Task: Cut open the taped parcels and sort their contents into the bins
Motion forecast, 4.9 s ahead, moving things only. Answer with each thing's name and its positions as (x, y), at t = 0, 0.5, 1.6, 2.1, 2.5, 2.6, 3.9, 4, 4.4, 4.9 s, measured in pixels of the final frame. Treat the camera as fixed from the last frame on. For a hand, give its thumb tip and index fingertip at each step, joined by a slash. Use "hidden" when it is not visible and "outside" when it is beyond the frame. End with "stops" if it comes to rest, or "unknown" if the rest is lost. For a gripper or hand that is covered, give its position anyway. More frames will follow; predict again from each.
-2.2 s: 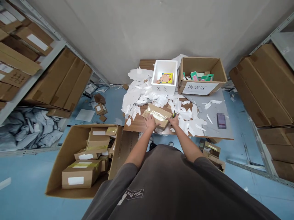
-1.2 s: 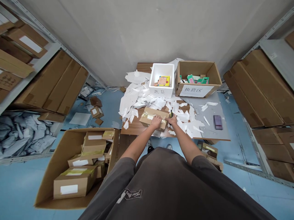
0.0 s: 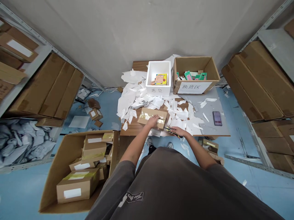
yellow and black utility knife: (169, 130) (170, 124) (186, 128) (167, 121) (159, 105) (162, 111) (160, 121) (163, 122) (164, 123) (169, 130)
left hand: (157, 129)/(160, 119) (156, 120)/(158, 110) (156, 119)/(157, 112) (145, 119)/(145, 112) (144, 129)/(145, 121) (143, 128)/(148, 121) (154, 131)/(155, 118) stops
right hand: (169, 131)/(171, 132) (171, 125)/(170, 123) (182, 128)/(185, 126) (160, 121)/(168, 120) (153, 108)/(159, 106) (156, 113)/(162, 110) (160, 124)/(163, 125) (160, 124)/(164, 125) (159, 124)/(164, 125) (159, 125)/(164, 129)

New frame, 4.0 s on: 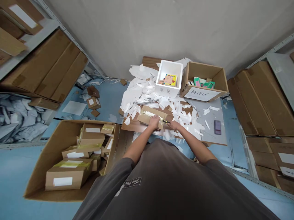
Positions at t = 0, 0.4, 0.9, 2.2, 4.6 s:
small taped cardboard parcel: (152, 117) (152, 117) (152, 117) (152, 117) (156, 123)
yellow and black utility knife: (167, 122) (168, 124) (173, 131) (167, 127) (168, 130)
left hand: (157, 130)/(159, 117) (157, 130)/(160, 117) (156, 130)/(159, 119) (157, 120)/(159, 111) (153, 125)/(149, 121)

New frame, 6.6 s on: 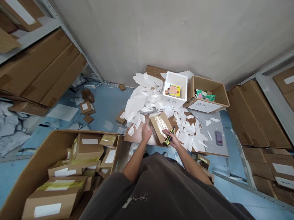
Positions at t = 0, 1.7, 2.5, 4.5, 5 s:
yellow and black utility knife: (170, 136) (180, 148) (174, 123) (183, 149) (175, 138)
left hand: (154, 129)/(151, 122) (161, 134)/(156, 120) (164, 141)/(166, 130) (165, 138)/(167, 128) (164, 130)/(165, 120)
right hand: (167, 132)/(165, 130) (171, 141)/(174, 143) (169, 129)/(173, 125) (178, 142)/(179, 147) (173, 139)/(175, 139)

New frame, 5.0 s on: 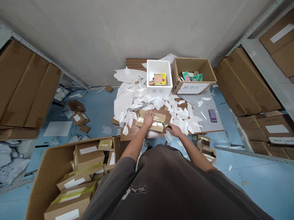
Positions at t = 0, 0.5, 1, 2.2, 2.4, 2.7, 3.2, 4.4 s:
yellow and black utility knife: (168, 126) (175, 123) (165, 113) (166, 113) (167, 117) (168, 124) (171, 128) (168, 126)
left hand: (156, 121)/(156, 111) (156, 122)/(155, 112) (152, 125)/(145, 118) (156, 131)/(158, 122) (158, 133)/(158, 121) (161, 132)/(158, 121) (160, 132)/(158, 121) (157, 121)/(159, 116)
right hand: (167, 128)/(168, 127) (172, 124)/(173, 124) (160, 113)/(162, 113) (161, 116)/(165, 113) unknown

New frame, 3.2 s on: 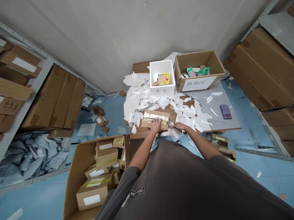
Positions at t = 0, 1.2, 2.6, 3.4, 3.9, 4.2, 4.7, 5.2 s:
small taped cardboard parcel: (155, 120) (155, 119) (155, 121) (155, 122) (154, 120) (155, 121) (148, 117) (143, 117)
yellow and black utility knife: (175, 126) (172, 124) (171, 121) (175, 121) (191, 122) stops
left hand: (164, 130)/(161, 120) (161, 119)/(162, 114) (160, 120)/(161, 115) (159, 119)/(159, 115) (159, 119)/(159, 115) (158, 121)/(155, 112) (147, 124)/(142, 120) (133, 123)/(131, 119)
right hand: (167, 124)/(173, 126) (172, 125)/(171, 125) (171, 122)/(172, 121) (174, 123)/(176, 121) (193, 118)/(192, 119) (171, 124)/(175, 121) (154, 109)/(159, 105) (147, 125)/(150, 114)

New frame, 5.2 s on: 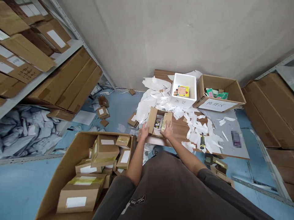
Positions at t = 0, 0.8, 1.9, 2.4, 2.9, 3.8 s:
small taped cardboard parcel: (159, 122) (161, 124) (162, 124) (162, 123) (161, 123) (164, 127)
left hand: (148, 125)/(146, 121) (155, 129)/(158, 127) (158, 123)/(160, 120) (159, 128)/(161, 126) (160, 131)/(157, 132) (159, 140)/(155, 128)
right hand: (161, 131)/(166, 121) (173, 130)/(174, 131) (170, 131)/(168, 125) (170, 131)/(170, 124) (170, 127)/(169, 124) (159, 132)/(160, 119)

